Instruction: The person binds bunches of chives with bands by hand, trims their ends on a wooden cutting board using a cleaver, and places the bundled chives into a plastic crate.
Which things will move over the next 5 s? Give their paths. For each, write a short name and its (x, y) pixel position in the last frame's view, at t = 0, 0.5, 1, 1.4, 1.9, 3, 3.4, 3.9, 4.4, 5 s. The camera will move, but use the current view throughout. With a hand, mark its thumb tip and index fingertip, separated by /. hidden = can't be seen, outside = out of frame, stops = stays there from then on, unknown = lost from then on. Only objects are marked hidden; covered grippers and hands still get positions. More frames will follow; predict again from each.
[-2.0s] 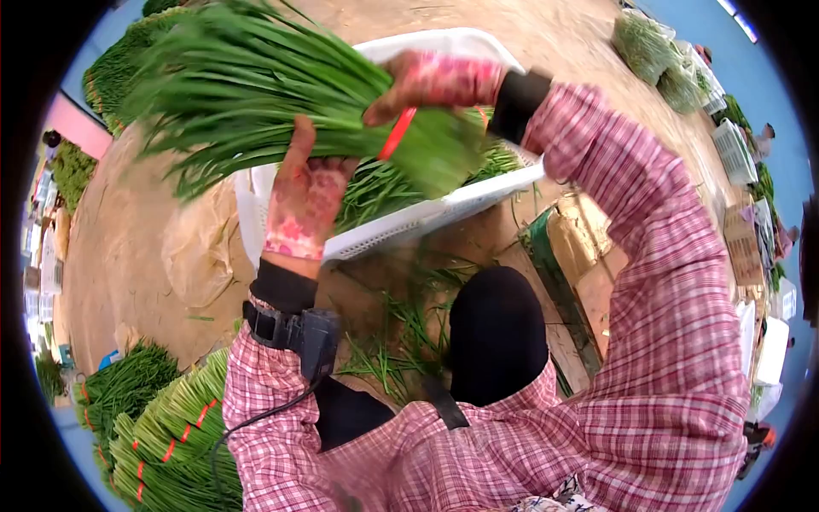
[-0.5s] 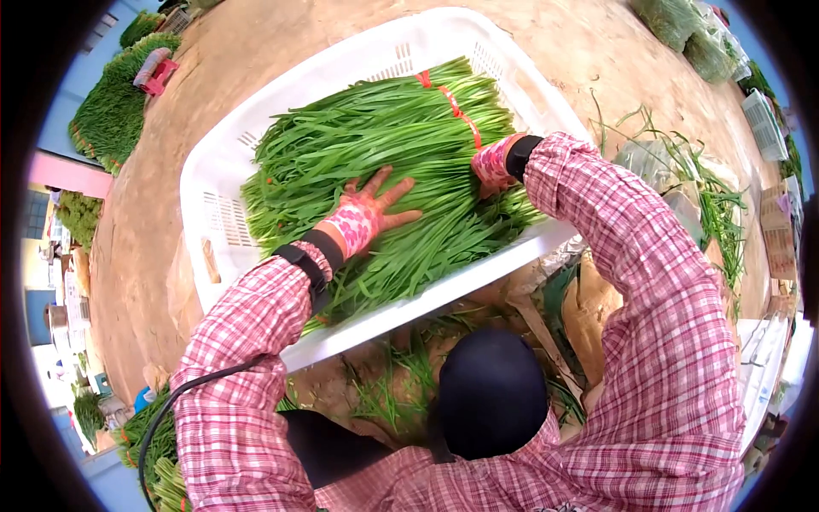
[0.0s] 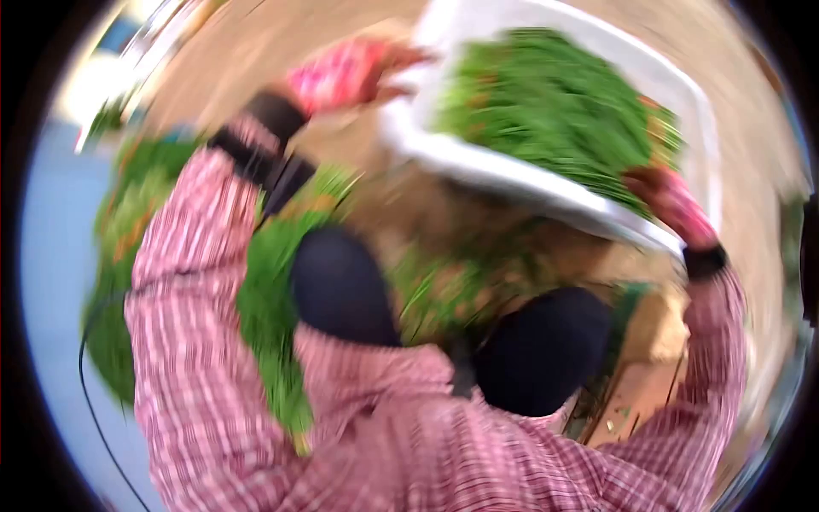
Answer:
chive bunch with red band: hidden (284, 262) (303, 221) (261, 214) (190, 284) (220, 225) (200, 218) (224, 217) (219, 220) (205, 220)
left hand: (405, 96)/(434, 59) (226, 329)/(220, 318) (330, 215)/(298, 192) (274, 203)/(260, 187) (226, 245)/(216, 219) (228, 196)/(252, 170) (199, 186)/(217, 169) (218, 190)/(249, 168) (219, 202)/(241, 174) (187, 221)/(216, 170)
right hand: (631, 182)/(626, 171) (501, 205)/(499, 163) (490, 171)/(480, 139) (488, 172)/(481, 138) (240, 188)/(244, 230) (361, 263)/(376, 264) (563, 270)/(570, 264) (333, 253)/(343, 234) (332, 229)/(346, 217) (415, 251)/(421, 236)

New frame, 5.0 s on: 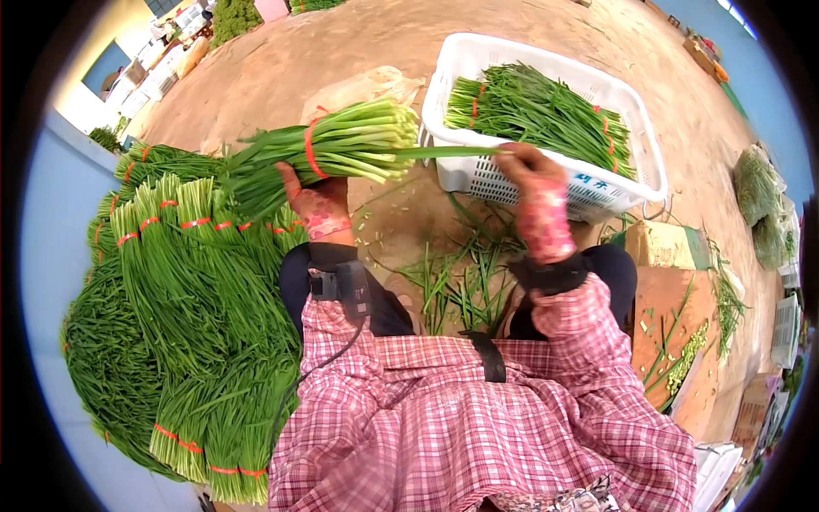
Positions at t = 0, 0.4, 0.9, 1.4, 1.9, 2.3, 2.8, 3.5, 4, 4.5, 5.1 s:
chive bunch with red band: (314, 151) (295, 151) (318, 157) (444, 108) (533, 79) (514, 89) (473, 88) (433, 126) (429, 122) (463, 118) (452, 113)
left hand: (277, 163)/(300, 134) (254, 183)/(273, 141) (279, 166)/(307, 132) (450, 183)/(419, 131) (475, 175)/(474, 163) (453, 161)/(454, 154) (469, 114)/(474, 104) (440, 137)/(446, 127) (438, 144)/(443, 137) (444, 114)/(464, 108) (462, 138)/(453, 125)
right hand: (502, 154)/(500, 152) (502, 166)/(500, 145) (409, 144)/(409, 127) (456, 189)/(461, 157) (539, 104)/(530, 104) (520, 89)/(510, 94) (509, 117)/(503, 109) (492, 165)/(512, 124) (485, 145)/(485, 141) (502, 174)/(503, 127) (498, 109)/(492, 82)

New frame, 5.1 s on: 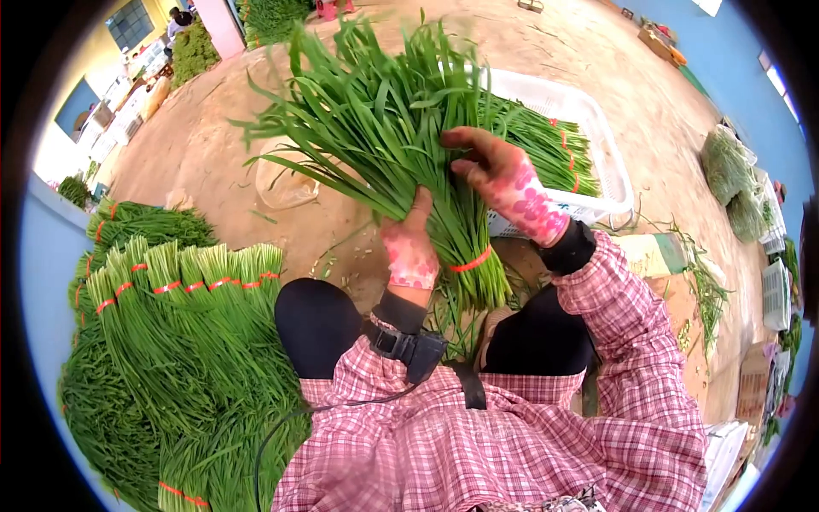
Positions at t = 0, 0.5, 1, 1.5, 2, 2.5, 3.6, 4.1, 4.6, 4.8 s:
chive bunch with red band: (409, 166) (401, 189) (373, 209) (442, 228) (430, 228) (420, 232) (422, 241) (402, 225) (392, 203) (406, 187)
left hand: (422, 192)/(412, 179) (417, 221)/(410, 210) (377, 215)/(378, 209) (373, 247)/(389, 239) (438, 250)/(445, 245) (432, 256)/(433, 249) (423, 238)/(432, 234) (408, 236)/(427, 229) (401, 236)/(419, 222) (399, 235)/(417, 224)
right hand: (455, 164)/(447, 134) (413, 165)/(412, 156) (444, 252)/(466, 183) (457, 240)/(436, 251) (480, 201)/(480, 193) (472, 117)/(475, 113) (468, 256)/(449, 271) (453, 284)/(448, 254) (441, 279)/(437, 257) (443, 248)/(440, 214)

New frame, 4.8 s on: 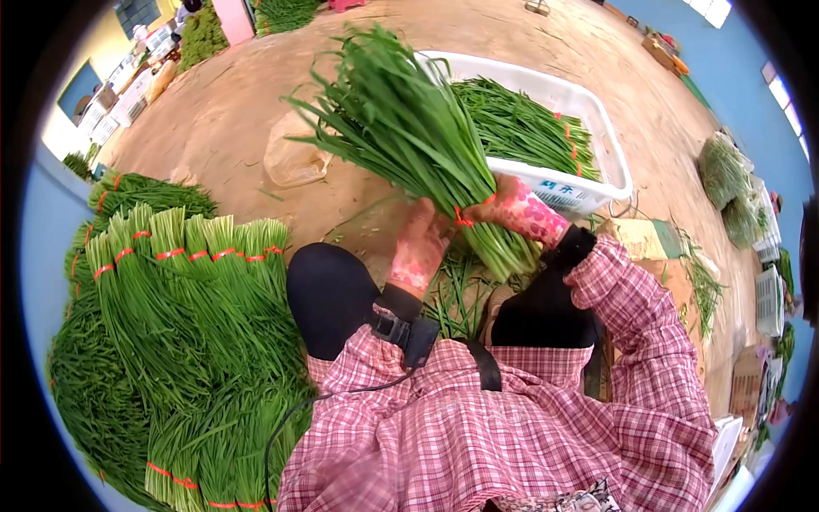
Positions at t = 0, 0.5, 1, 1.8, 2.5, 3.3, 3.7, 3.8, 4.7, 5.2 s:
chive bunch with red band: (429, 154) (482, 172) (667, 279) (651, 263) (650, 260) (653, 256) (659, 271) (660, 275) (672, 281) (671, 286)
left hand: (419, 200)/(435, 194) (453, 172)/(480, 158) (669, 305)/(658, 312) (659, 311)/(671, 311) (663, 314)/(668, 315) (652, 325)/(678, 316) (666, 328)/(672, 315) (658, 317)/(662, 308) (670, 325)/(679, 317) (661, 334)/(664, 332)
right hand: (465, 213)/(461, 183) (514, 227)/(527, 203) (673, 328)/(673, 322) (672, 326)/(675, 324) (675, 326)/(678, 322) (678, 326)/(681, 322) (680, 323)/(680, 324) (690, 326)/(688, 325) (679, 327)/(674, 327) (671, 334)/(672, 325)

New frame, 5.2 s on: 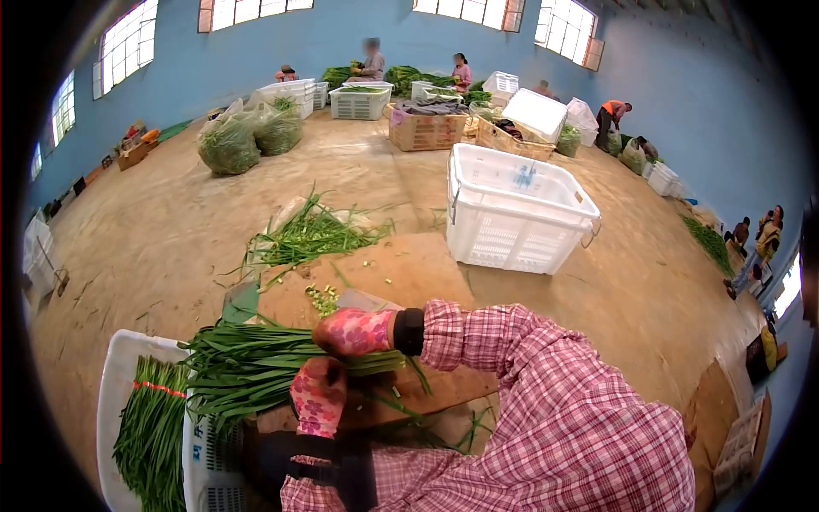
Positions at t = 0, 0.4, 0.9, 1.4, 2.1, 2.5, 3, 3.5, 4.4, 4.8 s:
chive bunch with red band: (288, 358) (287, 360) (286, 368) (286, 373) (278, 375) (252, 385) (128, 486) hidden (213, 437) (204, 451)
left hand: (338, 368)/(336, 366) (320, 357)/(317, 352) (345, 380)/(335, 380) (340, 362)/(332, 359) (329, 357)/(311, 348) (325, 363)/(293, 323) unknown
right hand: (338, 354)/(330, 348) (343, 369)/(343, 360) (335, 373)/(327, 364) (332, 350)/(330, 346) (373, 379)/(342, 329) (307, 357)/(290, 335) (174, 388)/(149, 329) (190, 386)/(190, 383) (217, 364)/(216, 365) (217, 413)/(207, 406)

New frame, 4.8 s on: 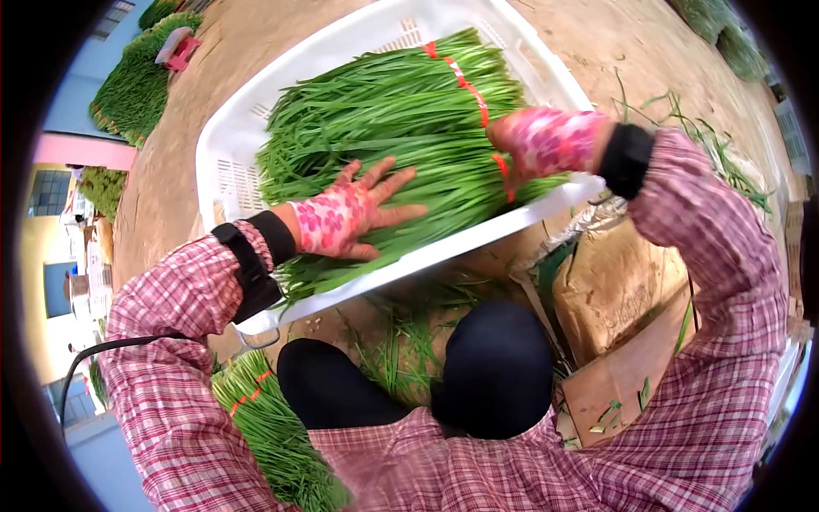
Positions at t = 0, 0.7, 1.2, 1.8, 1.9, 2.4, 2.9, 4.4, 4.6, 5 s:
chive bunch with red band: (422, 211) (428, 233) (418, 226) (361, 147) stops
chive bunch with red band: hidden hidden hidden (181, 448) (181, 448) (181, 448) (167, 426) (232, 330) (225, 326) (228, 352)
left hand: (370, 255)/(421, 207) (380, 252)/(422, 224) (353, 238)/(398, 234) (192, 291)/(181, 263) (180, 360)/(165, 343) (186, 445)/(180, 458) (165, 417)/(158, 430) (233, 346)/(246, 322) (248, 338)/(257, 319) (220, 366)/(248, 333)
right hand: (515, 183)/(509, 153) (497, 192)/(498, 183) (528, 191)/(531, 174) (417, 189)/(415, 183) (389, 221)/(373, 208) (367, 196)/(359, 162) (350, 206)/(348, 175) (239, 354)/(238, 335) (240, 338)/(232, 323) (321, 457)/(311, 441)

